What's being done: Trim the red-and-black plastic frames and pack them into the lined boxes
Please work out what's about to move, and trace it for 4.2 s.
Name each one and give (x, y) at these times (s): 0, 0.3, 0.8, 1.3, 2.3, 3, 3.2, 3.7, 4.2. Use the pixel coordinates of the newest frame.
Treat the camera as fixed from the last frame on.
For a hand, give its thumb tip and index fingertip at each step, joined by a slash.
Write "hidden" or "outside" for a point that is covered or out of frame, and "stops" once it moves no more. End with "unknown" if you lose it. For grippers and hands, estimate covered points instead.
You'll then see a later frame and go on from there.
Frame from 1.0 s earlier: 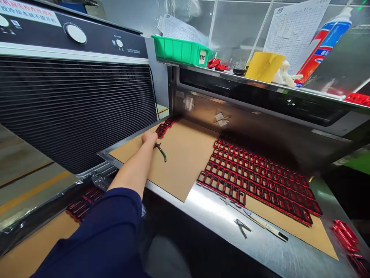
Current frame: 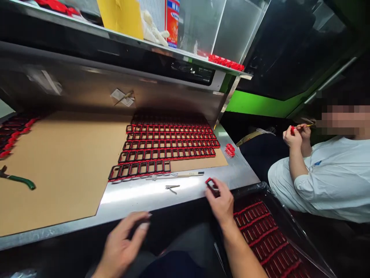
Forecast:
red-and-black plastic frame: (212, 185) (166, 231) (162, 250) (167, 253) (164, 259) (160, 255) (160, 258) stops
red-and-black plastic frame: (216, 192) (159, 218) (149, 254) (148, 266) (147, 274) (138, 275) outside outside outside
left hand: (145, 223)/(147, 213) (166, 214)/(168, 208) (147, 243)/(157, 235) (161, 258)/(161, 254) (159, 267)/(160, 277) (149, 263)/(152, 260) (151, 275)/(157, 248) outside/(157, 239) outside/(157, 234)
right hand: (209, 186)/(211, 178) (162, 240)/(163, 211) (154, 276)/(156, 229) outside/(164, 233) (169, 253)/(164, 256) (161, 266)/(155, 265) (160, 269)/(154, 270) (162, 266)/(151, 270) (169, 251)/(160, 251)

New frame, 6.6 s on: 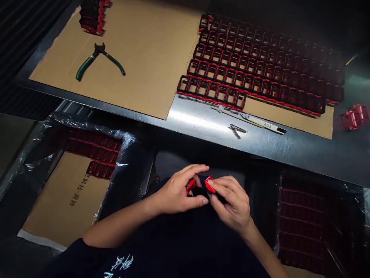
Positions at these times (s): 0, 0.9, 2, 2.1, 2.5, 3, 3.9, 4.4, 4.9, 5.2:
red-and-black plastic frame: (208, 186) (210, 184) (204, 190) (203, 189) (202, 186) (199, 182) (195, 186) (194, 193) stops
red-and-black plastic frame: (191, 186) (192, 189) (192, 187) (192, 188) (190, 185) (187, 185) (184, 188) (181, 193) stops
metal nail clipper: (236, 130) (236, 130) (236, 130) (236, 130) (236, 130) (236, 130) (239, 131) (211, 195) (205, 198) (205, 198)
left hand: (207, 200)/(209, 170) (208, 192)/(211, 175) (210, 204)/(206, 170) (209, 206)/(205, 169) (208, 205)/(203, 166) (201, 202)/(202, 165) (198, 210)/(198, 173) (201, 214)/(198, 170) stops
right hand: (213, 190)/(206, 183) (211, 188)/(206, 186) (209, 185)/(207, 179) (213, 184)/(215, 183) (214, 186)/(209, 179) (199, 195)/(204, 176) (235, 135)/(242, 128) (220, 202)/(216, 202) (208, 208)/(203, 206) (208, 208)/(203, 205)

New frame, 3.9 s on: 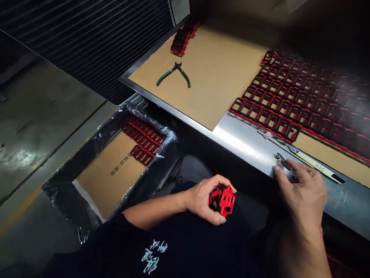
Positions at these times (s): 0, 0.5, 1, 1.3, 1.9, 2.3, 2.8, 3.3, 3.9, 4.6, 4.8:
red-and-black plastic frame: (227, 201) (231, 208) (232, 208) (232, 208) (231, 209) (230, 210) (229, 211) (220, 203) (216, 201) (224, 211) (225, 211)
red-and-black plastic frame: (215, 198) (217, 203) (218, 204) (219, 203) (218, 205) (217, 206) (216, 208) (211, 197) (205, 197) (210, 207) (211, 207)
metal nail clipper: (282, 161) (248, 217) (244, 217) (244, 217) (244, 219) (241, 222) (239, 224) (250, 209) (256, 196) (235, 219) (235, 219)
left hand: (226, 227)/(232, 189) (231, 233)/(241, 188) (230, 233)/(241, 188) (229, 232)/(241, 189) (229, 235)/(240, 189) (227, 237)/(240, 192) (226, 239)/(240, 194) (223, 234)/(227, 190) (219, 234)/(217, 186) (223, 235)/(231, 191) (224, 236)/(231, 190)
right hand: (276, 164)/(285, 159) (252, 229)/(249, 227) (240, 230)/(235, 225) (240, 229)/(235, 224) (239, 232)/(234, 227) (237, 234)/(230, 228) (238, 235)/(227, 229) (249, 221)/(246, 220) (255, 208)/(255, 208) (233, 233)/(228, 227) (234, 232)/(228, 226)

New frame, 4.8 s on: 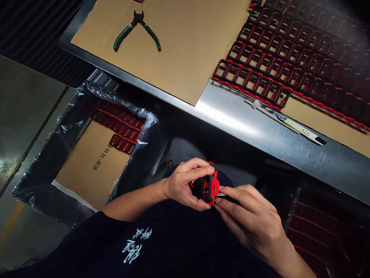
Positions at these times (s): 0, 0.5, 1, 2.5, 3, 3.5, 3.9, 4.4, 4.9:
red-and-black plastic frame: (212, 188) (212, 189) (212, 189) hidden hidden (211, 181) (217, 180) (220, 183) (222, 189)
red-and-black plastic frame: (197, 187) (197, 187) (198, 188) hidden hidden (198, 180) (202, 180) (205, 183) (207, 187)
metal nail clipper: (221, 195) (223, 196) (222, 199) hidden hidden (263, 138) (266, 134) (255, 175) (235, 200)

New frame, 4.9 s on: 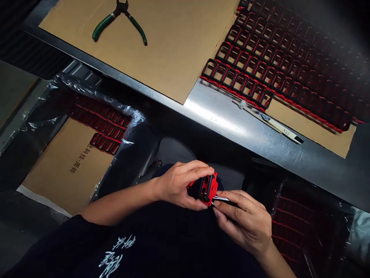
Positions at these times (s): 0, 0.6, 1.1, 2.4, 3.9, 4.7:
red-and-black plastic frame: (209, 188) (209, 188) (209, 187) (197, 182) (202, 191) (201, 183)
red-and-black plastic frame: (194, 187) (194, 187) (194, 187) (184, 179) (190, 189) (189, 180)
metal nail clipper: (221, 198) (220, 199) (219, 200) (253, 146) (257, 138) (257, 138)
left hand: (209, 206)/(217, 171) (209, 207)/(218, 170) (208, 211)/(218, 170) (201, 206)/(195, 168) (205, 205)/(207, 182) (202, 210)/(206, 163)
right hand: (218, 206)/(213, 206) (217, 206)/(211, 205) (216, 208)/(209, 206) (250, 154)/(253, 153) (205, 188)/(196, 193) (209, 189)/(196, 185)

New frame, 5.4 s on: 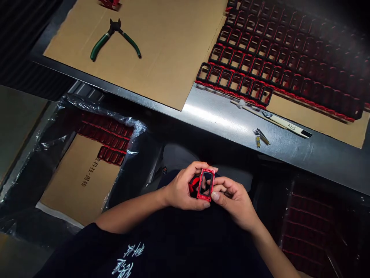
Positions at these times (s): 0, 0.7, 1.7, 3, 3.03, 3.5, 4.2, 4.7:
red-and-black plastic frame: (206, 185) (207, 184) (210, 186) (211, 183) (211, 184) (244, 185) (281, 237) outside
red-and-black plastic frame: (194, 185) (195, 185) (198, 187) (198, 185) (198, 185) (225, 179) (239, 178) (232, 168)
left hand: (210, 210)/(210, 168) (211, 210)/(211, 167) (214, 204)/(218, 165) (212, 200)/(216, 164) (213, 200)/(216, 164) (228, 194)/(241, 162) (238, 184)/(254, 174) (254, 154)/(244, 155)
right hand: (210, 193)/(207, 187) (212, 192)/(207, 186) (218, 183)/(210, 185) (217, 181)/(207, 181) (217, 182)/(207, 181) (249, 184)/(235, 177) (287, 269)/(289, 270) (219, 178)/(227, 179)

